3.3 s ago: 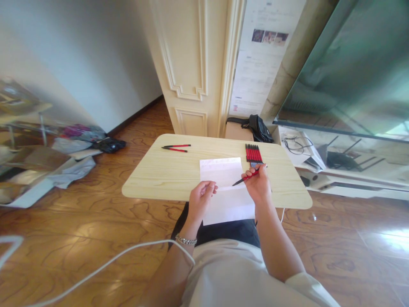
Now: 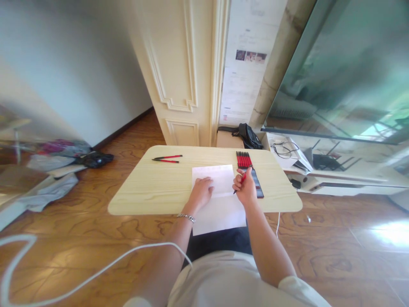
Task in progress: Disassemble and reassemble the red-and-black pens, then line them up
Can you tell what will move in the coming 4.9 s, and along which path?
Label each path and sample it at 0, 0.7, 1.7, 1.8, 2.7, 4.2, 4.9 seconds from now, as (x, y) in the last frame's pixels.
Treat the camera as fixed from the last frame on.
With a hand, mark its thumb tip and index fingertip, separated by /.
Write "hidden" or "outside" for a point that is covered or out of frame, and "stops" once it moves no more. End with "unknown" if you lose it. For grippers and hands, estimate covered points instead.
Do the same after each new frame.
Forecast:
red-and-black pen: (242, 180) (238, 184) (233, 172) (247, 156) (253, 160) stops
red-and-black pen (barrel): (166, 160) (166, 160) (166, 160) (166, 160) (166, 160) (166, 165) (198, 184)
left hand: (213, 187)/(215, 182) (231, 206)/(234, 202) (229, 182)/(226, 180) (228, 183)/(226, 180) (224, 192)/(222, 190) (170, 163)/(170, 167) (196, 189)/(196, 188)
right hand: (249, 168)/(240, 172) (244, 171)/(238, 170) (239, 181)/(238, 178) (248, 168)/(248, 165) (255, 164)/(254, 164) (214, 191)/(213, 184) (213, 191)/(213, 185)

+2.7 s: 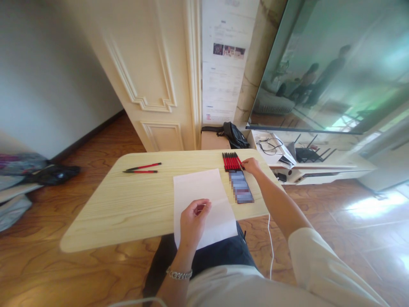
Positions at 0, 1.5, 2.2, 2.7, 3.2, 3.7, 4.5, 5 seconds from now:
red-and-black pen (barrel): (141, 171) (140, 178) (180, 198) (198, 201) (196, 205) (196, 206) (196, 223) (198, 219)
left hand: (210, 205)/(209, 202) (146, 175)/(147, 179) (178, 204)/(178, 202) (198, 206)/(199, 209) (191, 209)/(193, 211) (188, 217)/(190, 218) (196, 212)/(204, 212) (205, 214)/(203, 216)
right hand: (243, 165)/(242, 165) (199, 202)/(198, 194) (199, 203)/(198, 195) (207, 200)/(202, 194) (209, 195)/(204, 191) (194, 191)/(201, 189) (197, 200)/(194, 204) (202, 197)/(197, 202)

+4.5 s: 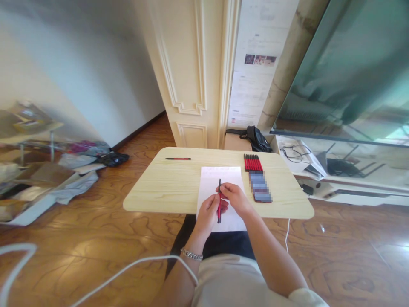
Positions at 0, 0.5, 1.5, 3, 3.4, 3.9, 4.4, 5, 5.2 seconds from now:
red-and-black pen (barrel): (219, 205) (221, 202) (223, 204) (220, 204) (217, 207) (208, 208) stops
black pen tip section: hidden hidden hidden (224, 188) (226, 177) (216, 182) stops
thin pen ink refill: hidden hidden hidden hidden (222, 191) (211, 194) (214, 199) (214, 195) (213, 195)
left hand: (219, 197)/(225, 199) (226, 201)/(224, 203) (226, 202)/(229, 204) (225, 202)/(225, 199) (223, 203)/(224, 199) (213, 203)/(216, 199) (217, 202)/(219, 198) stops
right hand: (221, 188)/(217, 191) (225, 186)/(220, 190) (226, 188)/(223, 189) (224, 190)/(222, 187) (227, 177)/(225, 174) (215, 185)/(217, 183) (217, 189)/(216, 193) (221, 185)/(223, 187) (220, 184)/(223, 187)

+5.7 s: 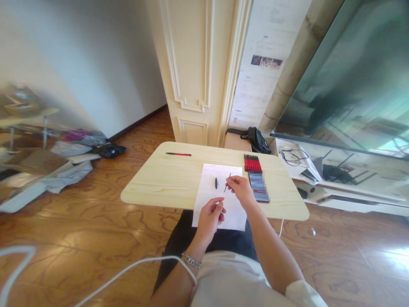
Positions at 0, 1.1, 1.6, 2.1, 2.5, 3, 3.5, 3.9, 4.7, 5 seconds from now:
red-and-black pen (barrel): (216, 207) (216, 212) (222, 213) (223, 215) (219, 212) (219, 207) (232, 186) stops
left hand: (223, 202)/(224, 199) (220, 201)/(218, 196) (224, 198)/(219, 200) (226, 203)/(222, 202) (222, 200)/(221, 198) (219, 197)/(219, 198) (223, 201)/(222, 197) (222, 206)/(224, 202) (227, 204)/(227, 203) (230, 205)/(231, 210)
right hand: (227, 181)/(225, 184) (221, 189)/(219, 193) (223, 198)/(217, 200) (228, 184)/(227, 182) (228, 183)/(226, 184) (225, 195)/(225, 194) (232, 185)/(232, 182) (234, 184)/(233, 183) (233, 203)/(230, 206) (237, 189)/(236, 192)

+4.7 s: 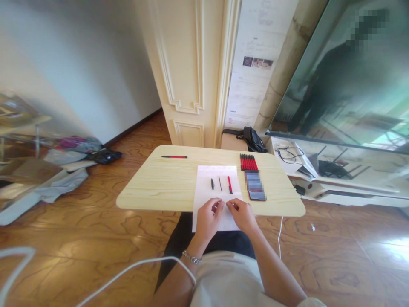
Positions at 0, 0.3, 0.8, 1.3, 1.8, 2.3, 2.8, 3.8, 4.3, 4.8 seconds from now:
red-and-black pen (barrel): (229, 185) (229, 185) (230, 186) (229, 183) (217, 202) (213, 201) (214, 201) (216, 202) (212, 202) (216, 203)
right hand: (229, 203)/(227, 206) (233, 189)/(233, 191) (228, 179)/(231, 181) (228, 175)/(229, 179) (220, 197)/(219, 196) (225, 183)/(225, 183) (224, 184)/(222, 183) (225, 186)/(221, 185) (220, 181)/(222, 183) (226, 176)/(225, 176)

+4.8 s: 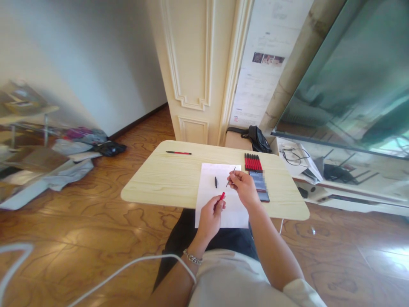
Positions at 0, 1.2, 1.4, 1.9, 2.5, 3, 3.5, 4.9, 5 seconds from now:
black pen tip section: (216, 182) (216, 182) (216, 182) (216, 182) (216, 182) (216, 182) (216, 182) (230, 173) (230, 173)
thin pen ink refill: (231, 177) (221, 186) (220, 186) (219, 185) (225, 185) (225, 185) (222, 189) (225, 186) (225, 186)
right hand: (232, 175)/(231, 174) (224, 187)/(223, 188) (222, 181)/(221, 181) (223, 181)/(224, 181) (230, 174)/(228, 175) (229, 175)/(226, 176) (223, 185)/(221, 187) (231, 170)/(231, 169) (231, 170)/(231, 169)

